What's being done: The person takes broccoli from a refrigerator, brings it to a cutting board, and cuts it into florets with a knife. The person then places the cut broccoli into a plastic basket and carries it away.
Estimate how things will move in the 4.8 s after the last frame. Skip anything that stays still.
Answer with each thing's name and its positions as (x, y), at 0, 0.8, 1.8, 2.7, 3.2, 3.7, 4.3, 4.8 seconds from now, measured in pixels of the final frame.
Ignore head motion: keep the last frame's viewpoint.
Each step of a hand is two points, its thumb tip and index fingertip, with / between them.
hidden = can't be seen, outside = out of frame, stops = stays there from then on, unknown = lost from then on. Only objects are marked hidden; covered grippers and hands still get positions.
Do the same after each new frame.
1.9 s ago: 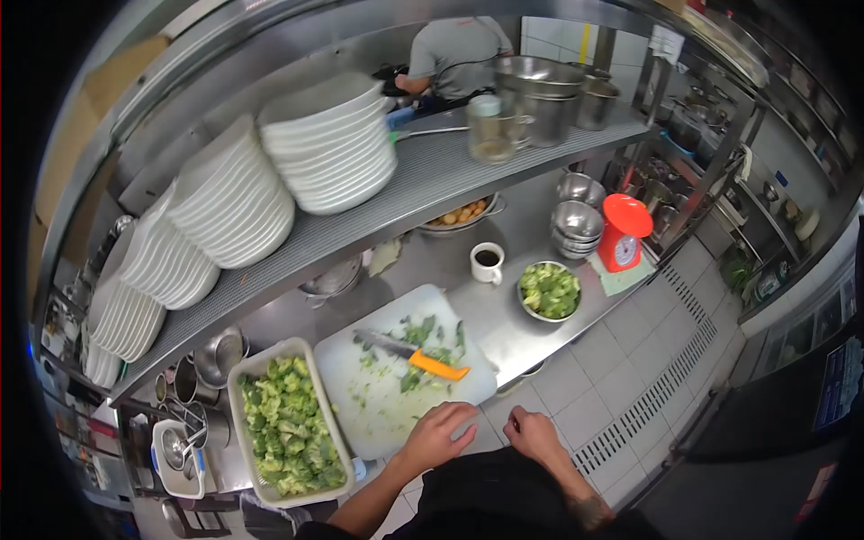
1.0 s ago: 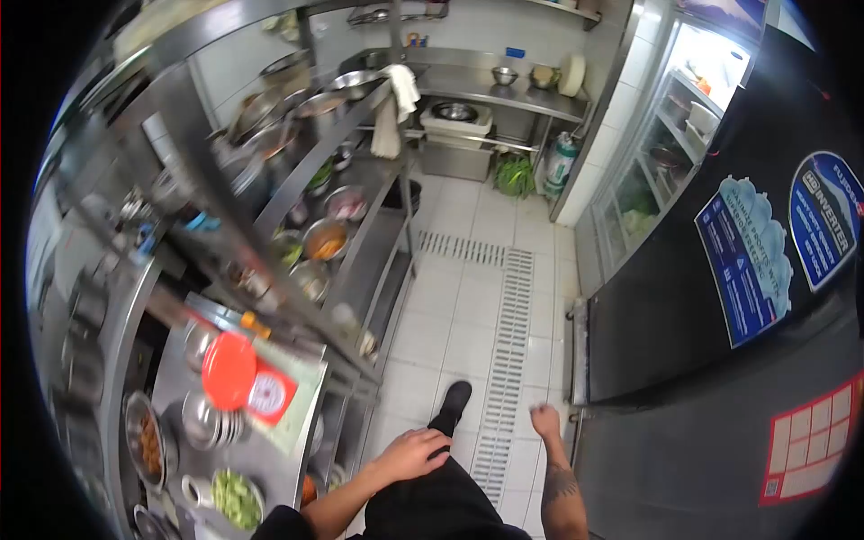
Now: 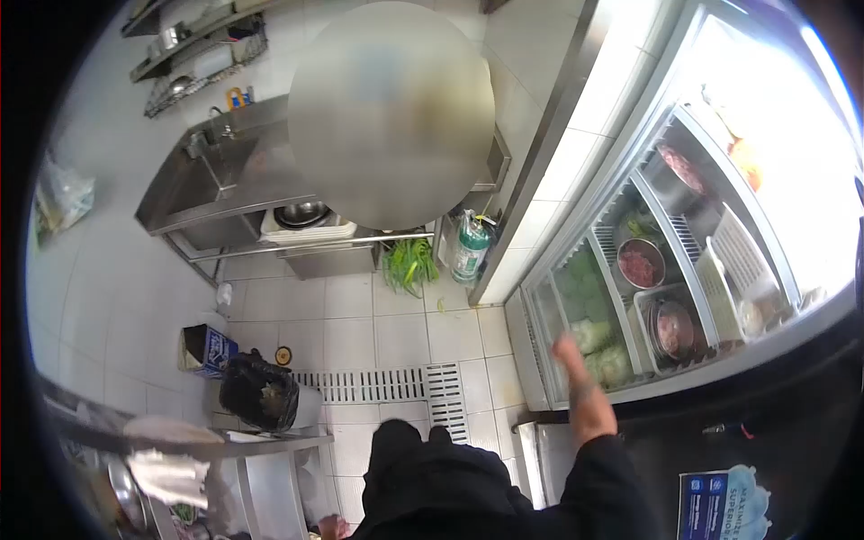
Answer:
glass refrigerator door: (661, 256) (642, 282) (608, 475) (568, 478) stops
broccoli head with leafy stalk: hidden hidden (597, 307) (597, 307) (597, 307) (597, 307) (602, 303) (534, 318)
left hand: (347, 519)/(344, 517) (310, 218)/(309, 215) (416, 192)/(424, 193) (550, 291)/(550, 303) (522, 315)/(522, 327) (516, 334)/(514, 338) (517, 335)/(516, 338) (521, 313)/(527, 329)
right hand: (554, 345)/(555, 344) (611, 154)/(614, 153) (417, 335)/(424, 393) (500, 271)/(484, 269) (513, 319)/(509, 321) (571, 313)/(575, 317) (601, 302)/(617, 303) (526, 318)/(542, 317)

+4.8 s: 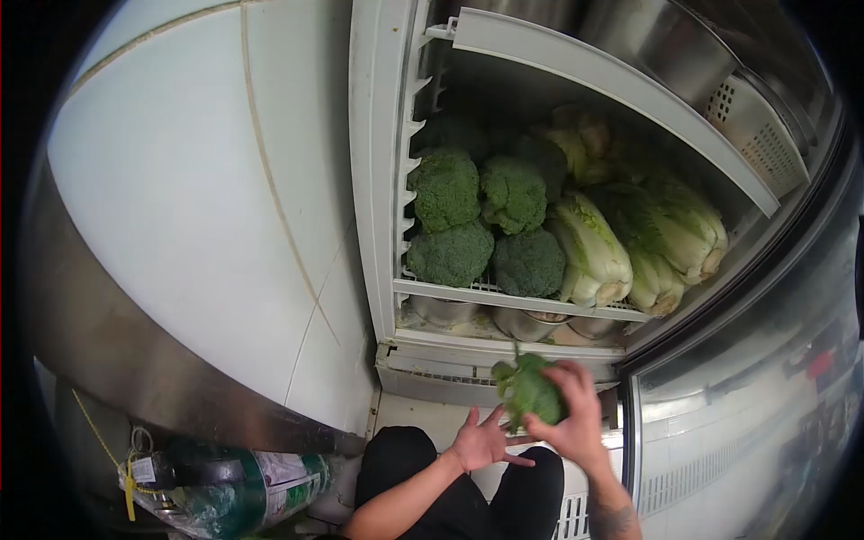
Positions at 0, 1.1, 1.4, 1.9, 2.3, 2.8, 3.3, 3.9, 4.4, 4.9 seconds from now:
broccoli head with leafy stalk: (529, 391) (495, 415) (491, 410) (483, 411) (484, 416) (484, 425) (523, 509) hidden hidden hidden
broccoli head with pale stem: (540, 162) (540, 162) (535, 154) (530, 145) (559, 151) (645, 233) (630, 453) hidden hidden hidden
left hand: (471, 405)/(519, 405) (451, 397)/(513, 395) (447, 391)/(506, 391) (440, 394)/(493, 392) (444, 402)/(495, 396) (458, 405)/(509, 404) (518, 444)/(588, 466) unknown
right hand: (528, 419)/(547, 372) (488, 206)/(521, 151) (519, 156)/(547, 130) (520, 159)/(539, 129) (544, 135)/(573, 111) (671, 238)/(661, 204) (650, 453)/(646, 415) unknown

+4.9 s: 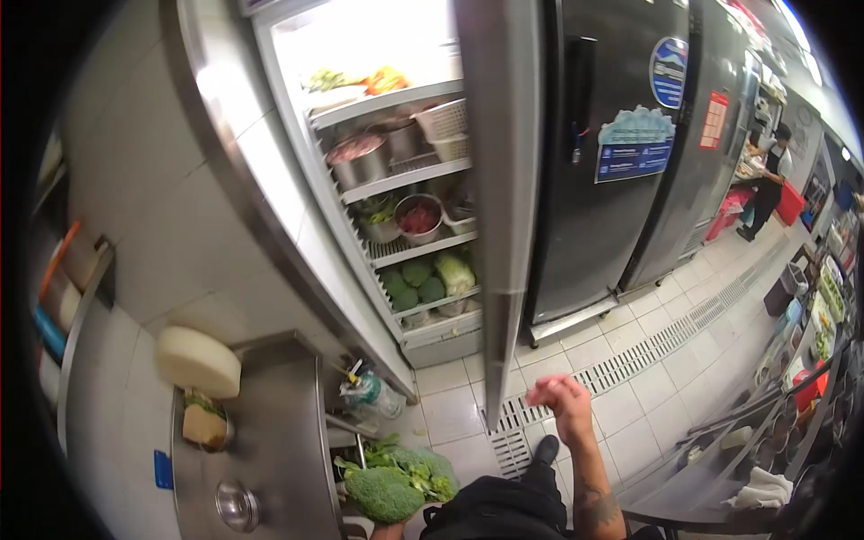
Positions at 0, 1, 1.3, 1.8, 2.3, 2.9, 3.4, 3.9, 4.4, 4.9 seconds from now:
orange-handled knife: hidden (826, 324) (826, 324) (826, 324) (826, 324) (828, 326) (828, 319) (827, 316) (829, 305) (829, 294)
broccoli head with leafy stalk: (383, 493) (654, 275) (704, 242) (747, 240) (780, 255) (819, 287) (831, 324) (833, 314) stops
broccoli head with pale stem: (424, 472) (691, 279) (733, 253) (769, 248) (795, 261) (828, 287) (828, 292) stops
left hand: (387, 470)/(409, 459) (678, 259)/(680, 269) (723, 234)/(725, 241) (767, 239)/(764, 250) (792, 246)/(794, 254) (829, 278)/(830, 285) (842, 312)/(839, 319) (842, 302)/(841, 305) (826, 300)/(830, 299) (825, 293)/(827, 295)
right hand: (553, 384)/(545, 380) (728, 319)/(726, 320) (751, 292)/(750, 296) (792, 275)/(792, 279) (814, 285)/(814, 290) (823, 317)/(827, 323) (826, 310)/(827, 318) (825, 306)/(825, 312) (827, 299)/(830, 306) (827, 288)/(831, 294)

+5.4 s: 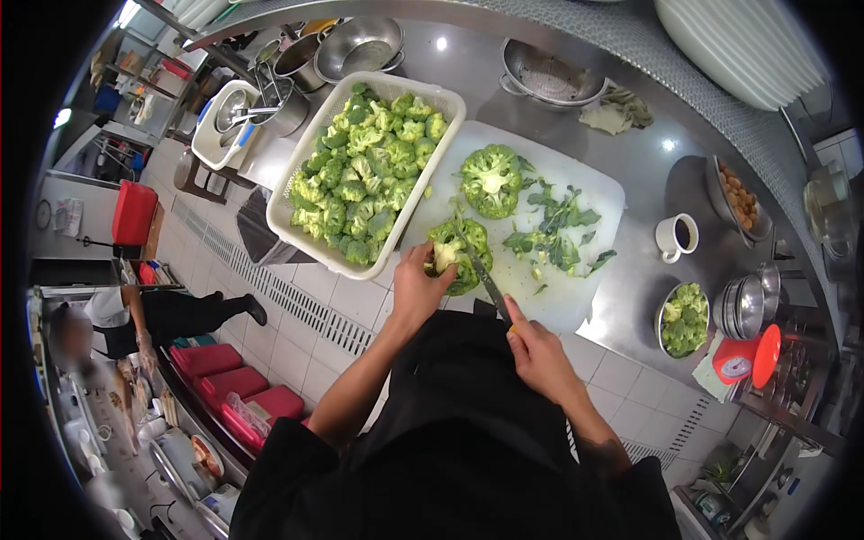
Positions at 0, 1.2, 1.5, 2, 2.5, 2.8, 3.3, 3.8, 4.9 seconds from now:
orange-handled knife: (497, 297) (523, 293) (520, 277) (546, 281) (501, 293) (501, 291) (498, 283) (501, 286) (494, 284)
broccoli head with pale stem: (458, 254) (460, 244) (460, 240) (450, 237) (462, 240) (461, 241) (459, 238) (462, 239) (459, 249)
left hand: (452, 268)/(435, 246) (463, 258)/(443, 240) (462, 257)/(442, 241) (444, 250)/(433, 226) (447, 261)/(443, 231) (448, 260)/(442, 230) (445, 254)/(437, 225) (446, 251)/(440, 220) (448, 276)/(443, 245)
right hand: (512, 338)/(509, 298) (536, 337)/(542, 294) (526, 331)/(530, 290) (558, 326)/(560, 286) (519, 334)/(522, 297) (516, 334)/(516, 295) (516, 327)/(514, 285) (520, 326)/(513, 283) (512, 327)/(512, 290)

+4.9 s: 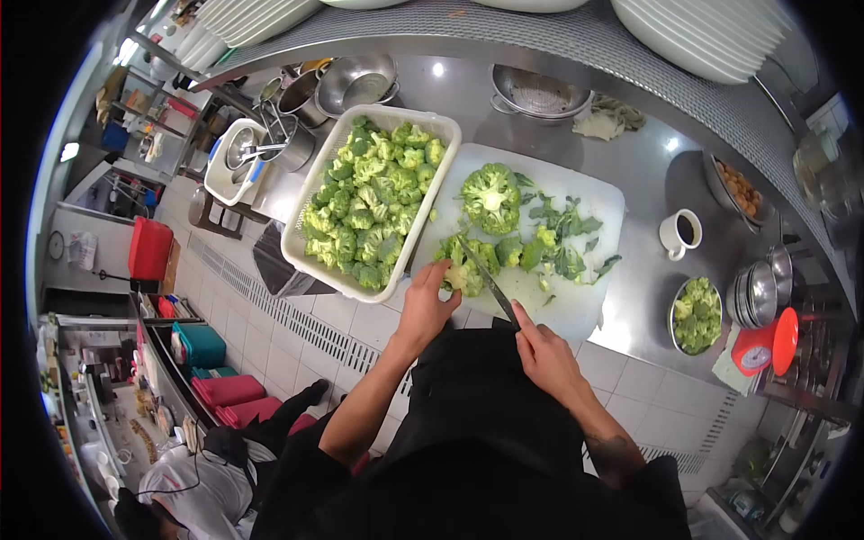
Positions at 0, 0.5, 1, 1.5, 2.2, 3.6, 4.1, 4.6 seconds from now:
orange-handled knife: (499, 297) (492, 292) (487, 280) (532, 279) (532, 293) (514, 273) (540, 256) (487, 256)
broccoli head with pale stem: (464, 266) (464, 266) (469, 263) (464, 261) (453, 253) (479, 260) (479, 256) (472, 255)
left hand: (456, 293)/(449, 264) (453, 294)/(446, 267) (456, 292)/(453, 271) (454, 273)/(439, 256) (447, 273)/(436, 250) (453, 290)/(472, 274) (454, 280)/(468, 263) (451, 278)/(462, 256)
right hand: (520, 337)/(517, 301) (517, 339)/(511, 296) (514, 325)/(504, 282) (544, 313)/(543, 273) (547, 325)/(542, 294) (525, 297)/(526, 256) (544, 288)/(550, 250) (499, 291)/(499, 254)

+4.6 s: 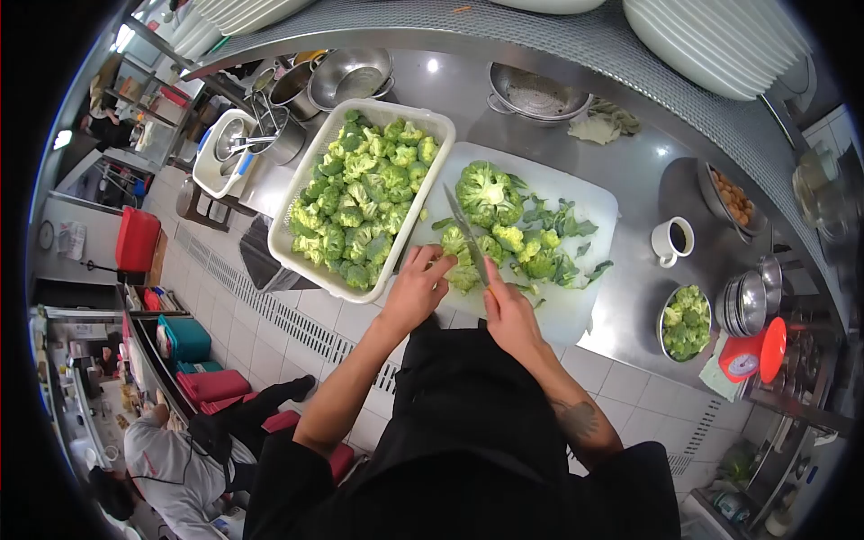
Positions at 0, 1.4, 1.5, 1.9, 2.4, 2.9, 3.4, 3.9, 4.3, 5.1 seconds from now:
orange-handled knife: (478, 259) (514, 262) (516, 259) (503, 266) (500, 279) (489, 298) (482, 288) (474, 268) (456, 265) (553, 326)
broccoli head with pale stem: (463, 258) (460, 281) (461, 274) (459, 267) (460, 268) (458, 271) (456, 271) (451, 281) (224, 259) hidden
left hand: (441, 280)/(453, 259) (453, 302)/(452, 281) (453, 298)/(444, 278) (455, 293)/(436, 275) (455, 291)/(444, 270) (455, 291)/(442, 271) (454, 292)/(440, 273) (453, 297)/(439, 280) (235, 271)/(217, 265) (509, 243)/(530, 233)
right hand: (490, 294)/(490, 258) (522, 292)/(525, 258) (528, 291)/(531, 259) (516, 305)/(522, 301) (507, 317)/(514, 308) (502, 328)/(510, 320) (501, 319)/(504, 309) (490, 296)/(495, 288) (463, 291)/(470, 286) (539, 350)/(546, 354)

